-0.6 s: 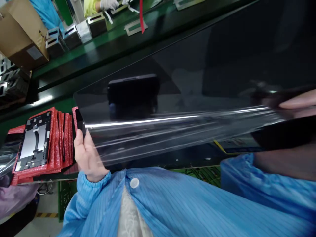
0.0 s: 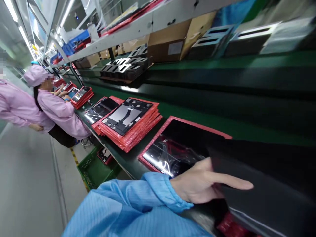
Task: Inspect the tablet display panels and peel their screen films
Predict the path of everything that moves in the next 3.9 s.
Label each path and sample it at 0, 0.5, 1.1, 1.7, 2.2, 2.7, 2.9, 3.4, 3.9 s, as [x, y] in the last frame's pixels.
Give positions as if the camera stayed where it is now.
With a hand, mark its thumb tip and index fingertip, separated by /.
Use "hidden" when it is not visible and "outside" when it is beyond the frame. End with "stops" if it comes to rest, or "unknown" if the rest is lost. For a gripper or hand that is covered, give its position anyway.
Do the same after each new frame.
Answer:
tablet display panel with glossy black screen: hidden hidden hidden outside [228, 138] [247, 139] stops
clear protective screen film: hidden hidden hidden outside [226, 142] [246, 143] stops
red bubble wrap sheet: [232, 226] [306, 221] outside outside [180, 138] [173, 130] stops
left hand: [271, 204]/[253, 173] outside [275, 196]/[251, 193] [267, 178]/[242, 174] [162, 134]/[160, 133] [174, 127]/[172, 124] [240, 164]/[234, 159] [263, 199]/[261, 198] [304, 230]/[290, 229]

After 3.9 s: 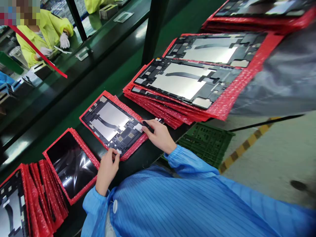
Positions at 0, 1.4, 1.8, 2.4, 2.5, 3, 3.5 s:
tablet display panel with silver back and flex cable: [113, 124] [100, 132] [109, 128] [107, 145] [104, 145] stops
slim black pry tool: [148, 126] [142, 128] [154, 127] [157, 141] [153, 140] stops
left hand: [118, 154]/[120, 156] [86, 167]/[86, 159] [101, 212]/[101, 163] [61, 169]/[66, 152] [60, 169]/[66, 152] [57, 161]/[71, 154] [59, 163]/[71, 169]
right hand: [141, 127]/[138, 124] [143, 102]/[130, 125] [127, 130]/[123, 123] [128, 148]/[127, 145] [128, 147]/[128, 143] [127, 148]/[126, 145] [128, 149]/[127, 146]

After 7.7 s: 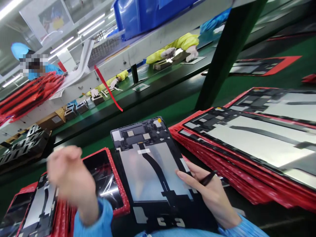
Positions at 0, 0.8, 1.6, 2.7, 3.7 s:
tablet display panel with silver back and flex cable: [156, 176] [169, 169] [188, 162] [186, 161] [163, 174]
slim black pry tool: [207, 179] [232, 181] [266, 185] [268, 185] [227, 203]
long red tape strip: [108, 89] [107, 91] [102, 77] [108, 87] [108, 87]
left hand: [68, 145]/[70, 144] [119, 113]/[118, 112] [109, 97]/[111, 97] [126, 120]/[128, 121] [124, 135]/[118, 137]
right hand: [176, 171]/[169, 165] [194, 169]/[186, 166] [228, 168]/[202, 157] [222, 166]/[207, 162] [186, 185]/[182, 177]

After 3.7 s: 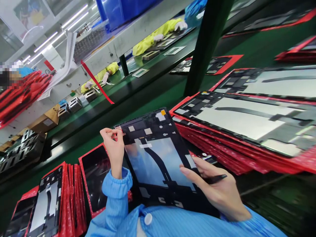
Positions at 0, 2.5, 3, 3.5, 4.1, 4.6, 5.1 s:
tablet display panel with silver back and flex cable: [158, 161] [159, 164] [188, 154] [179, 154] [174, 165] [182, 189] [168, 185]
slim black pry tool: [215, 179] hidden [265, 181] [250, 170] [249, 187] outside [239, 230]
left hand: [118, 130]/[113, 132] [118, 137]/[118, 138] [120, 131]/[119, 131] [119, 125]/[117, 124] [135, 129]/[134, 128] [70, 111]/[70, 109] [72, 114]/[74, 112]

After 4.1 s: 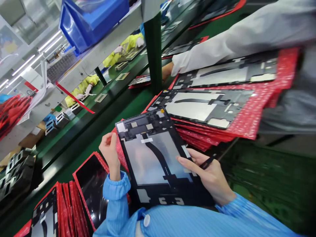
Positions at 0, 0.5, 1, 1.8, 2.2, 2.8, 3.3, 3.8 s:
tablet display panel with silver back and flex cable: [156, 159] [167, 180] [154, 180] [130, 179] [130, 178] [130, 180] [129, 183] [132, 179]
slim black pry tool: [207, 163] [226, 206] [209, 202] [182, 195] [183, 195] [182, 199] [179, 199] [182, 184]
left hand: [116, 135]/[115, 135] [55, 130]/[55, 129] [57, 133]/[59, 131] [98, 147]/[99, 147] [98, 145]/[99, 144] [97, 146]/[98, 145] [98, 147]/[91, 147] [98, 146]/[101, 150]
right hand: [176, 158]/[172, 154] [186, 193]/[189, 179] unknown

